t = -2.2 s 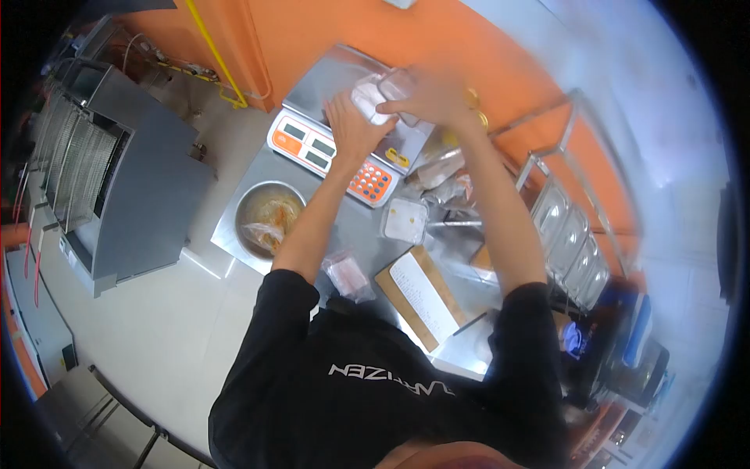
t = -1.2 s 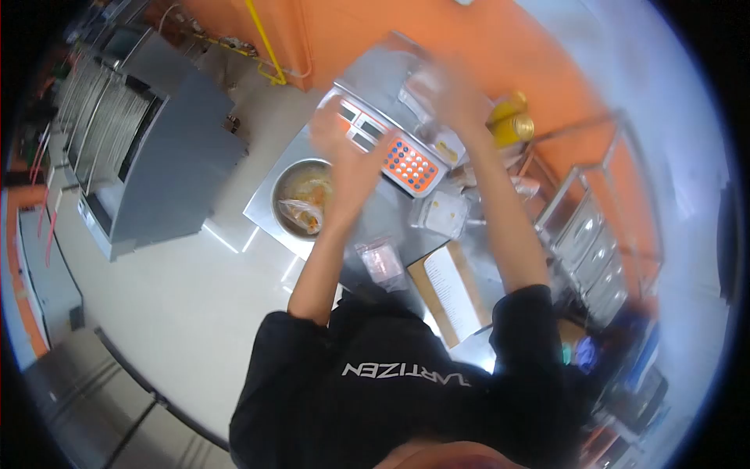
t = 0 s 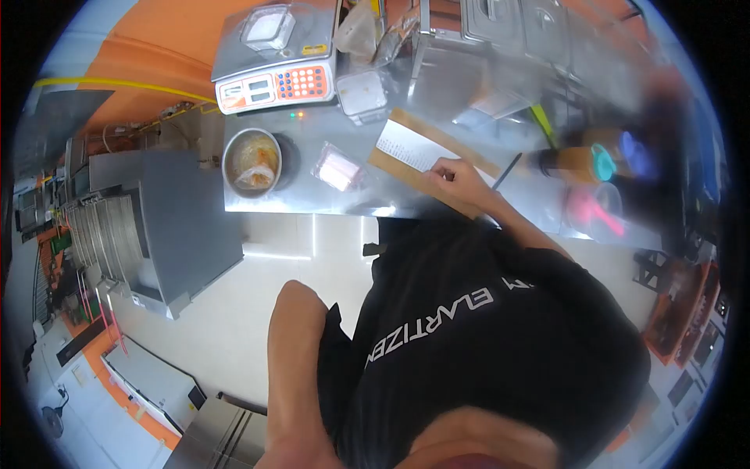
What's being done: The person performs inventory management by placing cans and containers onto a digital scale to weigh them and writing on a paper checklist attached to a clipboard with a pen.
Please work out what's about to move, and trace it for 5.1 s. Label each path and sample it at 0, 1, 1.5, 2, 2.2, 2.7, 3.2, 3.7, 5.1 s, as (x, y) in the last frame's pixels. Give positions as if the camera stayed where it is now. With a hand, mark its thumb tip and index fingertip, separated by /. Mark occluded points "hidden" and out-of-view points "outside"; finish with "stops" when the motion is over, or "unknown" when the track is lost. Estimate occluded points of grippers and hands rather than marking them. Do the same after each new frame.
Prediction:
black pen: (506, 172) (506, 172) (506, 172) (506, 172) (506, 172) (508, 187) (508, 186) (510, 187) (509, 193)
right hand: (429, 177)/(432, 176) (469, 171)/(469, 169) (472, 168)/(471, 166) (505, 170)/(503, 164) (516, 179)/(521, 179) (526, 183)/(518, 171) (517, 185)/(520, 192) (510, 189)/(517, 199) (486, 192)/(488, 186)

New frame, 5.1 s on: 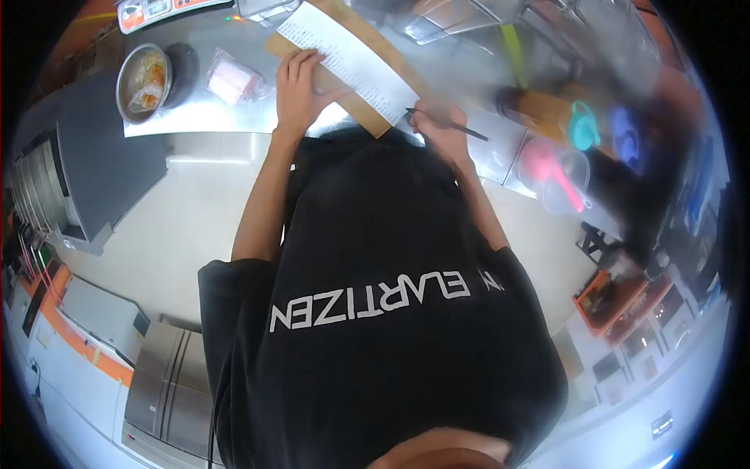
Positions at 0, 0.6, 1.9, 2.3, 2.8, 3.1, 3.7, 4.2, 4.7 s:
black pen: (446, 123) (409, 104) (403, 113) (412, 107) (412, 98) (408, 98) (389, 96) (391, 95) (398, 91)
left hand: (348, 88)/(325, 57) (344, 84)/(320, 56) (267, 115)/(259, 111) (336, 85)/(309, 58) (339, 83)/(313, 58) (340, 83)/(311, 58) (340, 80)/(306, 54) stops
right hand: (413, 117)/(417, 110) (394, 102)/(397, 96) (393, 106)/(395, 101) (396, 104)/(396, 98) (394, 105)/(397, 98) (394, 104)/(396, 97) (386, 96)/(386, 89) (386, 95)/(388, 89) (391, 92)/(389, 86)

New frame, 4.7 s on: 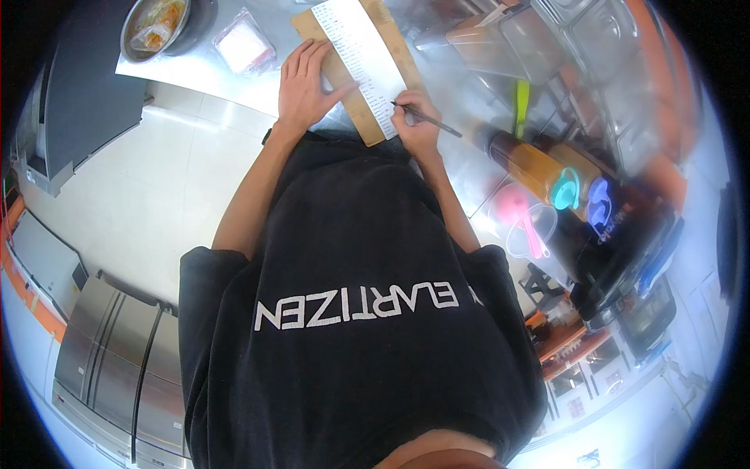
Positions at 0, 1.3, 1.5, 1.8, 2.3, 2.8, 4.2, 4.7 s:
black pen: (427, 118) (418, 129) (418, 129) (417, 131) (422, 129) (421, 130) (448, 152) (443, 177)
right hand: (398, 106)/(399, 100) (391, 117)/(398, 113) (391, 116)/(398, 112) (391, 115)/(399, 112) (393, 116)/(400, 112) (393, 115)/(402, 112) (430, 120)/(427, 116) (440, 149)/(438, 143)

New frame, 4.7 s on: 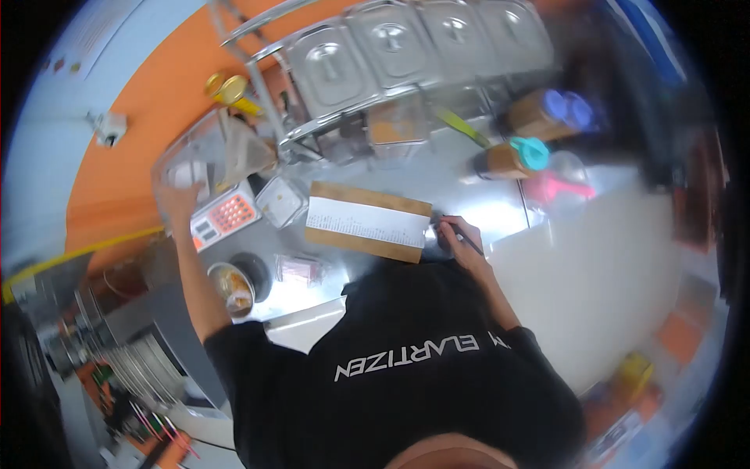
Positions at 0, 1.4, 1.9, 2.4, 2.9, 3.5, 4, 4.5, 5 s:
clear plastic container with white contents: (187, 178) (450, 143) stops
clear lidded container with orange specks: (281, 202) (276, 197) (267, 205) (178, 182) stops
black pen: (465, 238) (489, 251) (458, 243) (464, 240) (464, 245) (455, 214) (454, 218) (456, 218) (465, 222)
left hand: (199, 184)/(168, 162) (301, 189)/(248, 204) (289, 208)/(234, 201) (189, 177)/(147, 173) (141, 224)/(110, 236) (264, 304)/(269, 306) (279, 314)/(287, 315) (290, 324)/(305, 329) (314, 319)/(321, 333)
right hand: (445, 227)/(442, 223) (469, 239)/(468, 232) (431, 235)/(431, 228) (441, 229)/(442, 221) (455, 231)/(454, 221) (442, 206)/(449, 201) (441, 208)/(445, 201) (444, 207)/(449, 199) (452, 208)/(448, 203)

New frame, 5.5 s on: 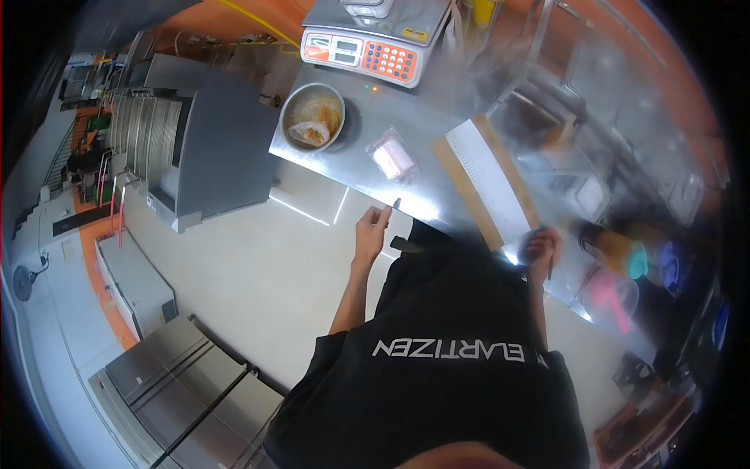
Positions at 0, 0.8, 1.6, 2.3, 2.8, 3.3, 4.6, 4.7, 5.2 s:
black pen: (552, 258) (550, 254) (536, 234) (527, 232) (525, 228) (524, 228) (538, 224) (552, 227) (559, 267)
left hand: (387, 206)/(386, 222) (482, 201)/(479, 178) (492, 214)/(483, 178) (489, 210)/(479, 174) (489, 210)/(478, 174) (489, 211)/(478, 174) (484, 198)/(472, 167) (467, 150)/(450, 124) outside
right hand: (550, 238)/(546, 230) (546, 240)/(543, 229) (513, 225)/(517, 219) (506, 223)/(510, 218) (503, 221)/(507, 217) (501, 221)/(507, 217) (513, 216)/(516, 212) (526, 215)/(526, 211) (550, 247)/(546, 244)

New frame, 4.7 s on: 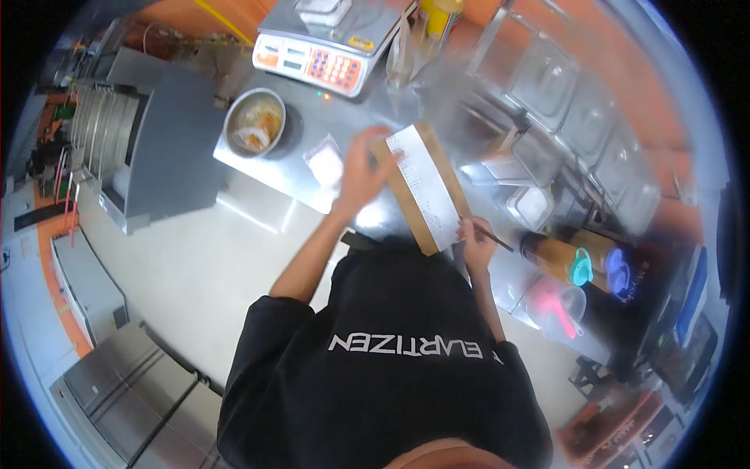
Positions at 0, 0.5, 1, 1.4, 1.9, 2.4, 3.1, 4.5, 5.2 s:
clear lidded container with orange specks: (322, 9) (332, 7) (430, 130) (550, 241) (554, 216) (559, 208) stops
black pen: (490, 236) (496, 275) (488, 281) (490, 280) (493, 284) (494, 284) (493, 275) (475, 247) (457, 256)
left hand: (399, 158)/(383, 132) (344, 6)/outside (425, 156)/(412, 90) (517, 256)/(563, 228) (532, 222)/(576, 197) (530, 234)/(569, 231) (521, 265)/(541, 253) (426, 72)/(396, 48) (399, 228)/(394, 222)
right hand: (462, 223)/(463, 219) (486, 255)/(483, 252) (494, 263)/(496, 258) (489, 267)/(493, 263) (494, 271)/(498, 269) (495, 270)/(499, 269) (493, 263)/(494, 261) (469, 231)/(481, 227) (437, 246)/(458, 245)

